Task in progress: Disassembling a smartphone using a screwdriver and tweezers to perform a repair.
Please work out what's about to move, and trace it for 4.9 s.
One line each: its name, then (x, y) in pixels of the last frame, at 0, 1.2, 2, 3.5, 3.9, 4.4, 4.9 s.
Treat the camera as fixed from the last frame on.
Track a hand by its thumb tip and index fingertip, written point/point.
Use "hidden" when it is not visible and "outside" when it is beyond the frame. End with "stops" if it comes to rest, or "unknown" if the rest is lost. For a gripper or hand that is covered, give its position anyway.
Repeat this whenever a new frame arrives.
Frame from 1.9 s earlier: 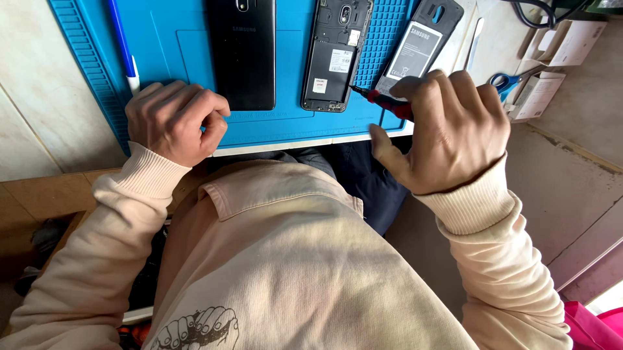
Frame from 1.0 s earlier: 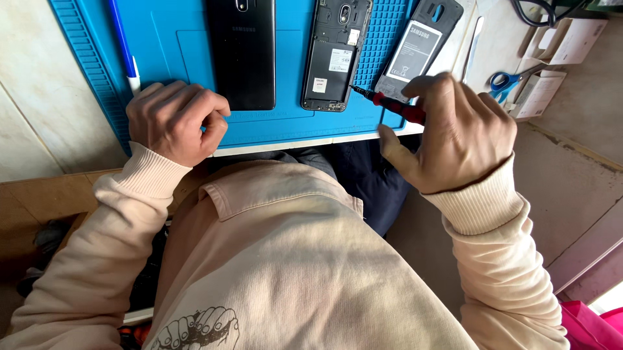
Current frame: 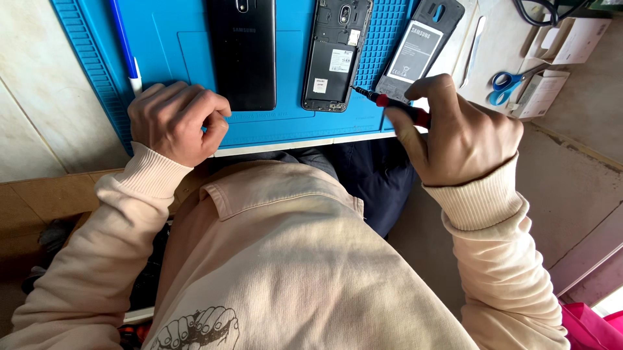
right hand: (386, 107)/(421, 98) (403, 105)/(419, 99) (387, 121)/(417, 95) (406, 98)/(418, 102) (408, 118)/(423, 98) (403, 102)/(432, 97) (391, 113)/(425, 98)

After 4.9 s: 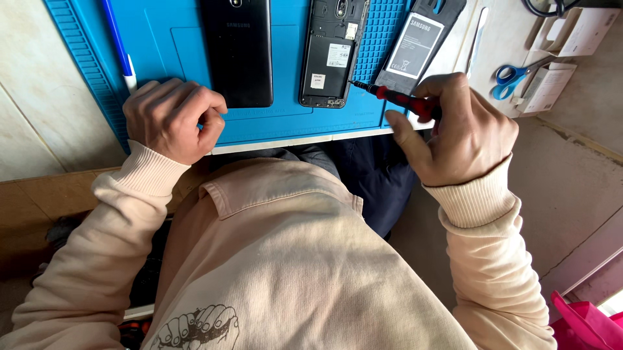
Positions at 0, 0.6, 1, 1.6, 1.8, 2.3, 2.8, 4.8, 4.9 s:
red and black screwdriver: (398, 99) (402, 99) (403, 97) (403, 97) (403, 97) (398, 95) (377, 107) (375, 67) (375, 67)
right hand: (389, 109)/(424, 93) (420, 119)/(424, 102) (419, 113)/(424, 98) (421, 115)/(428, 103) (421, 115)/(428, 102) (407, 106)/(421, 84) (405, 92)/(415, 101) unknown

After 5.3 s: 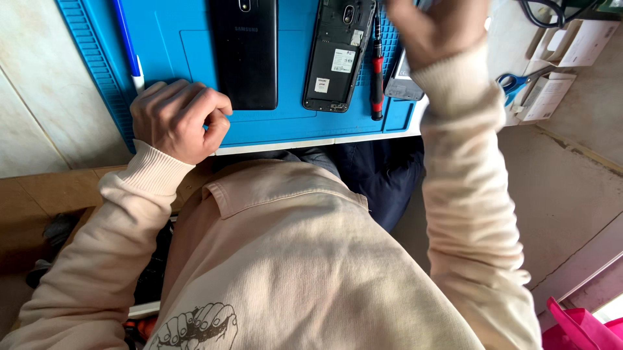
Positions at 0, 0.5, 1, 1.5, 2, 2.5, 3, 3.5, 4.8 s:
right hand: (429, 24)/(426, 19) (380, 118)/(391, 108) (369, 111)/(375, 107) (368, 113)/(373, 113) stops

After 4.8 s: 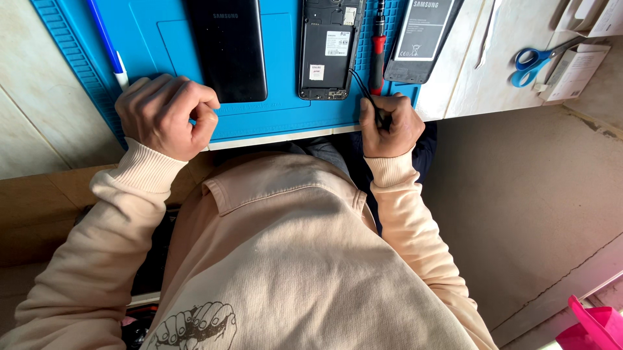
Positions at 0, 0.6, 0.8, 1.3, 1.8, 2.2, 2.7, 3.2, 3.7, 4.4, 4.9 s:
red and black screwdriver: (378, 53) (378, 53) (378, 53) (378, 53) (378, 53) (383, 55) (389, 57) (382, 59) (413, 62) (425, 59) (468, 96)
black curved tweezers: (371, 99) (370, 99) (371, 99) (384, 75) (375, 39) (378, 22) (370, 34) stops
right hand: (366, 100)/(372, 105) (368, 98)/(371, 105) (367, 99)/(371, 106) (383, 77)/(389, 82) (369, 43)/(392, 48) (376, 31)/(394, 44) (370, 33)/(394, 64) (371, 105)/(392, 106) (433, 98)/(433, 107) (482, 53)/(461, 53) (497, 122)/(497, 107)

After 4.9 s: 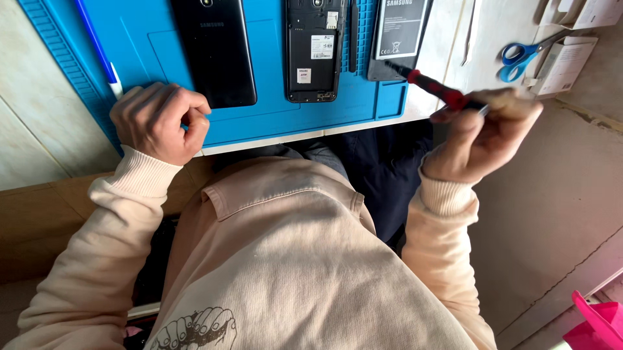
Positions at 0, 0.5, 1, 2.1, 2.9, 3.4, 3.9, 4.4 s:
red and black screwdriver: (432, 87) (386, 100) (378, 95) (365, 91) (366, 82) (372, 84) stops
right hand: (477, 115)/(479, 101) (428, 129)/(452, 119) (411, 113)/(436, 112) (385, 92)/(392, 80) (371, 96)/(393, 75) (386, 87)/(398, 79) (385, 80)/(404, 77) (379, 101)/(403, 77)

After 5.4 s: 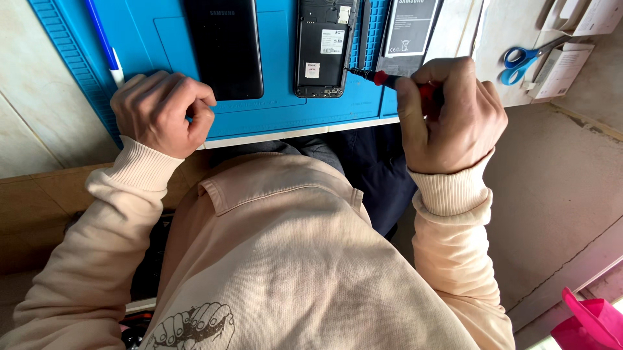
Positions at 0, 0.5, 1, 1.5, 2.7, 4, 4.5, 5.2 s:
red and black screwdriver: (392, 82) (413, 83) (409, 78) (386, 49) (378, 31) stops
black curved tweezers: (364, 32) (364, 32) (364, 32) (364, 32) hidden (385, 104) (375, 95) (369, 96)
right hand: (397, 83)/(424, 82) (429, 81)/(443, 89) (406, 91)/(413, 114) (374, 41)/(391, 42) unknown

